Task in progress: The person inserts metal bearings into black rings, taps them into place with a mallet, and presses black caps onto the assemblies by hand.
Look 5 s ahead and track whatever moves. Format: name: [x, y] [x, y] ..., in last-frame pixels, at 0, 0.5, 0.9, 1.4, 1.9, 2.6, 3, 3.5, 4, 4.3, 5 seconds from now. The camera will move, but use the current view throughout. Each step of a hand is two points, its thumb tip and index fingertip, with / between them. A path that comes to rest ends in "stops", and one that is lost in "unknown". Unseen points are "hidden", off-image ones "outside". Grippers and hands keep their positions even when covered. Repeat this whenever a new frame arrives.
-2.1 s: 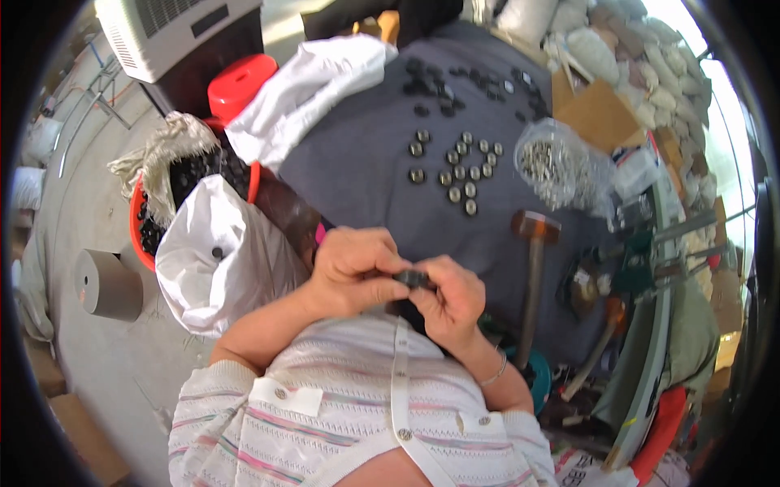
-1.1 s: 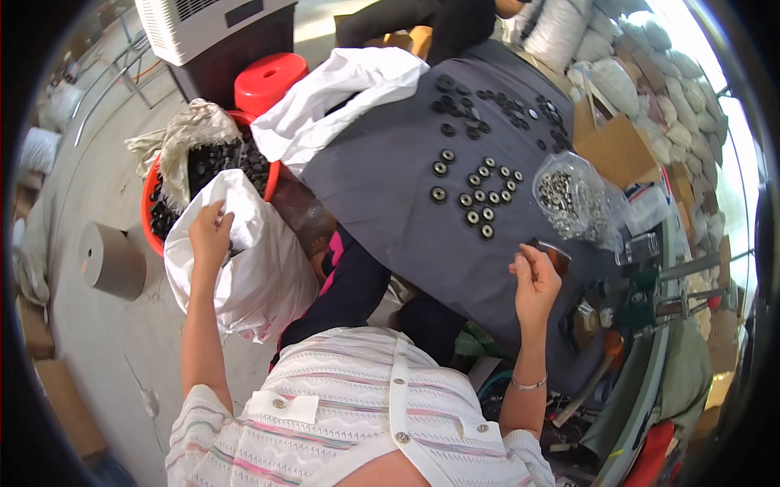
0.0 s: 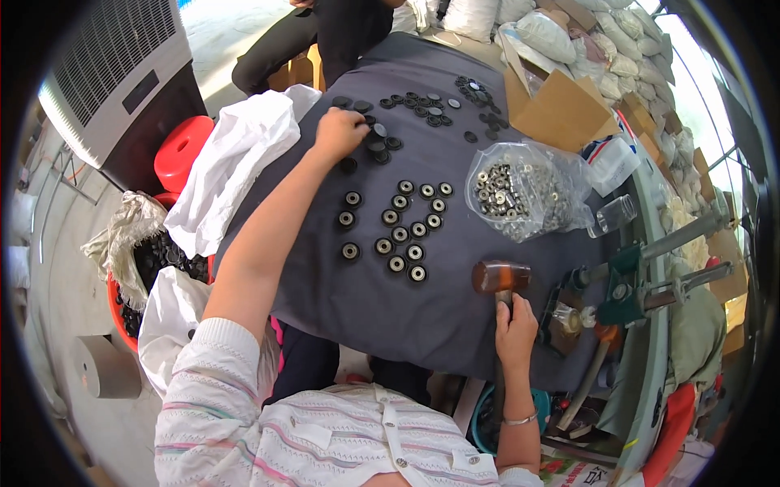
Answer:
black round cap: [363, 122] [328, 162] [330, 170] [321, 172] [314, 167] [315, 166] [317, 167] [312, 166] stops
black round cap: [394, 144] [394, 144] [394, 144] [394, 142] [399, 142] [383, 169] [373, 188] [374, 192] [364, 195] stops
left hand: [364, 131]/[366, 120] [325, 151]/[339, 154] [337, 171]/[331, 165] [338, 180]/[337, 161] [338, 175]/[335, 160] [340, 175]/[337, 162] [339, 174]/[337, 162] [336, 169]/[334, 157] [336, 165]/[333, 156] [334, 164]/[332, 155] [329, 165]/[331, 156]
right hand: [504, 304]/[513, 293] [507, 298]/[515, 288] [506, 299]/[516, 290] [390, 156]/[401, 144] [397, 139]/[396, 145] [382, 165]/[384, 166] [373, 192]/[374, 183] [376, 203]/[369, 182] [368, 204]/[361, 187] [368, 205]/[362, 188] [373, 201]/[370, 178]

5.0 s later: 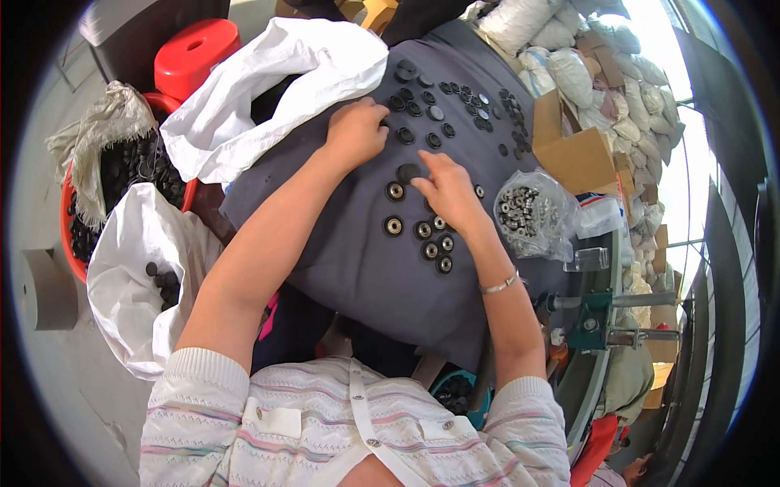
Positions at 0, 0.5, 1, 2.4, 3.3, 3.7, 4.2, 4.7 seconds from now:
amber-headed mallet: hidden [499, 309] [504, 293] [441, 190] [501, 282] [497, 276] [500, 279] [509, 276]
black ring with bearing: [406, 177] [407, 176] [408, 176] hidden [415, 155] [402, 149] [432, 260] [464, 353]
black round cap: [408, 173] [409, 172] [410, 172] hidden [418, 154] [404, 147] [437, 256] [470, 351]
left hand: [381, 126]/[384, 118] [407, 168]/[415, 161] [411, 161]/[412, 153] [396, 122]/[396, 118] [407, 153]/[420, 138] [395, 139]/[413, 138] [400, 267]/[456, 210] [445, 353]/[490, 329]
right hand: [417, 180]/[421, 156] [515, 315]/[527, 312] [506, 303]/[498, 300] [436, 210]/[451, 170] [497, 289]/[506, 270] [494, 280]/[501, 263] [493, 278]/[503, 271] [452, 352]/[478, 341]

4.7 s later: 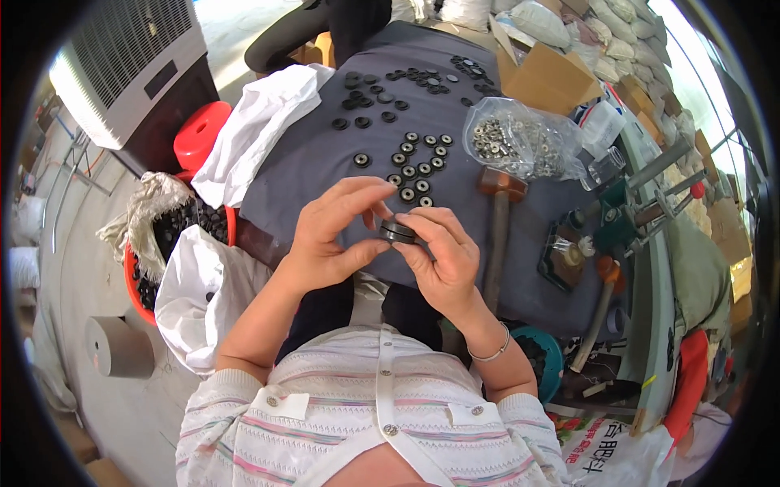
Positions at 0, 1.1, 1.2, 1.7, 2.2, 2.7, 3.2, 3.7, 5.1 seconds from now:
black round cap: [353, 77] [353, 77] [353, 77] [353, 77] [353, 79] [355, 79] [357, 77] [379, 76] hidden
left hand: [383, 239]/[394, 193] [219, 234]/[215, 226] [264, 199]/[262, 189] [342, 155]/[344, 148] [346, 158]/[347, 151] [349, 157]/[348, 151] [351, 158]/[350, 151] [351, 157]/[350, 150] [369, 151]/[370, 151]
right hand: [393, 239]/[402, 216] [439, 222]/[438, 213] [450, 216]/[449, 207] [425, 145]/[426, 136] [351, 84]/[358, 76] [355, 89]/[356, 79] [356, 83]/[357, 74] [375, 84]/[375, 79] [228, 131]/[221, 126]

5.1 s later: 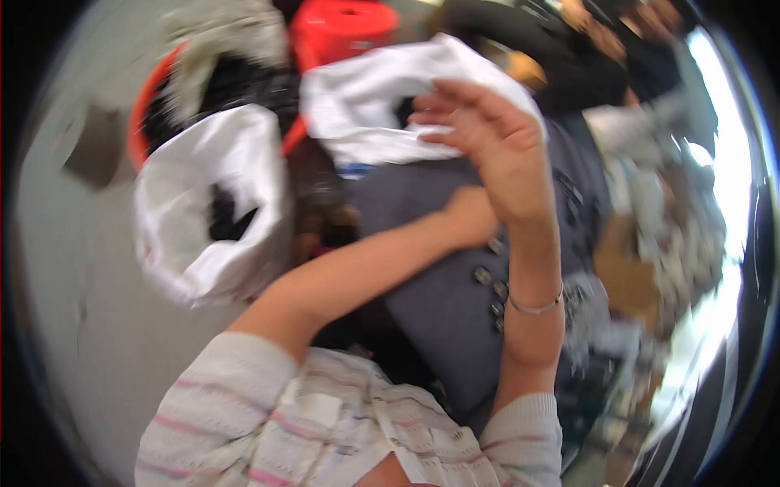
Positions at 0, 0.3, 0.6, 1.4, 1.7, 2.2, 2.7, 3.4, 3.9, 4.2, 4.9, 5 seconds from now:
amber-headed mallet: [538, 356] [538, 356] [538, 356] [538, 356] [538, 356] [538, 356] [538, 356] [529, 361] [528, 283] [516, 276] [526, 274] [519, 276]
black round cap: [546, 196] [546, 196] [542, 194] [561, 203] [557, 243] [502, 249] [498, 243] [501, 245] [501, 245] hidden hidden hidden
left hand: [497, 228]/[496, 226] [493, 216]/[496, 216] [490, 214]/[494, 214] [493, 217]/[495, 217] [493, 214]/[496, 214] [495, 208]/[499, 206] [495, 208]/[498, 208] [503, 225]/[509, 221] [499, 210]/[503, 206] [497, 207]/[502, 203] [494, 195]/[504, 196] [493, 200]/[502, 200]
right hand: [472, 125]/[457, 94] [577, 199]/[576, 193] [539, 197]/[547, 190] [566, 206]/[559, 195] [549, 247]/[551, 232] [495, 260]/[501, 241] [494, 255]/[501, 237] [513, 374]/[517, 375] [513, 320]/[543, 288] [503, 310]/[532, 277] stops

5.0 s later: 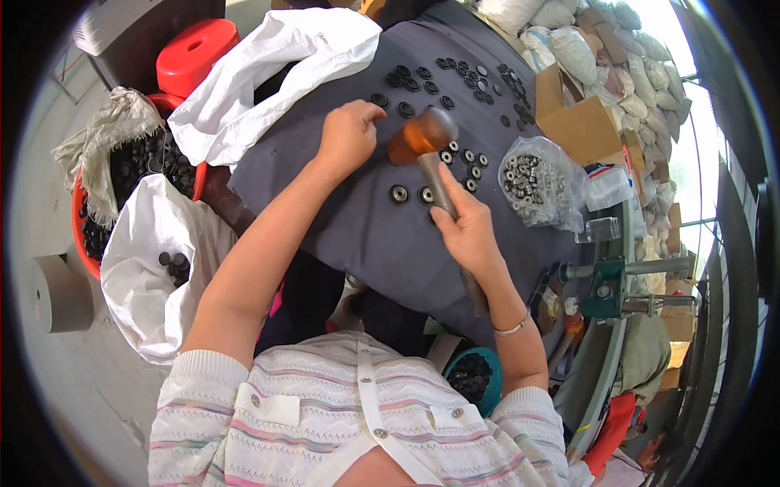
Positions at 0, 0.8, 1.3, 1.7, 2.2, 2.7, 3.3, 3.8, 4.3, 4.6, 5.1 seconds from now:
amber-headed mallet: [433, 172] [513, 245] [513, 248] [513, 248] [513, 248] [513, 248] [513, 248] [515, 257] [488, 295] [511, 286] [509, 281]
black ring with bearing: [398, 155] [402, 138] [402, 143] [413, 176] [415, 289] [433, 385] [453, 272] stops
black round cap: hidden [405, 134] [403, 139] [415, 173] [417, 286] [435, 378] [454, 271] stops
left hand: [370, 119]/[380, 115] [397, 137]/[411, 119] [393, 150]/[415, 112] [400, 192]/[420, 142] [401, 300]/[410, 265] [422, 381]/[409, 361] [405, 248]/[408, 242] [404, 250]/[407, 244] [404, 249]/[408, 243] [406, 248]/[410, 241] [442, 273]/[458, 254]
right hand: [441, 210]/[446, 161] [512, 258]/[521, 245] [440, 160]/[433, 156] [409, 187]/[412, 176] [416, 290]/[430, 270] [431, 381]/[440, 358] [476, 260]/[486, 254] [502, 277]/[512, 256] [483, 309]/[505, 277] [489, 306]/[513, 273] [501, 286]/[505, 269]

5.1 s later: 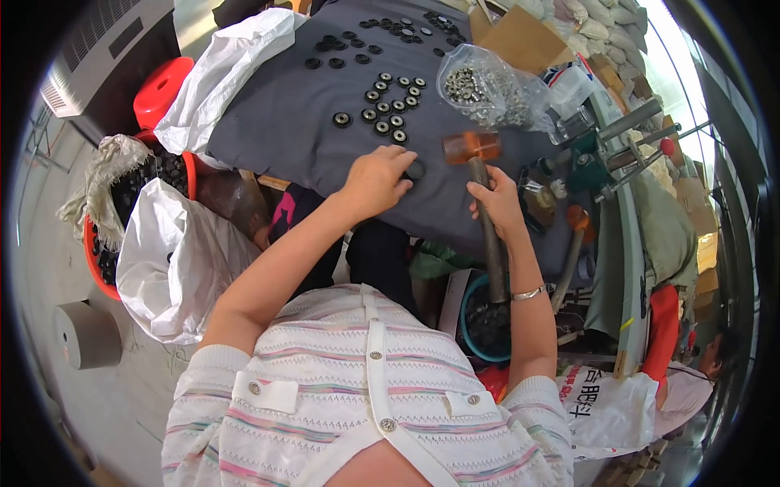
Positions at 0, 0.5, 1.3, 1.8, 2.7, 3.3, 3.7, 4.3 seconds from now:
amber-headed mallet: [479, 175] [483, 181] [484, 179] [501, 182] [497, 178] stops
left hand: [406, 179]/[413, 155] [393, 176]/[405, 149] [152, 244]/[150, 236] [208, 166]/[205, 149] [356, 145]/[354, 102] [410, 146]/[401, 103] [321, 77]/[311, 43] [236, 99]/[243, 100]
right hand: [472, 181]/[474, 168] [480, 186]/[486, 178] [482, 187]/[487, 184] [499, 188]/[504, 185] [495, 190]/[502, 184] [493, 188]/[501, 183] [508, 189]/[516, 185] [244, 106]/[240, 74]

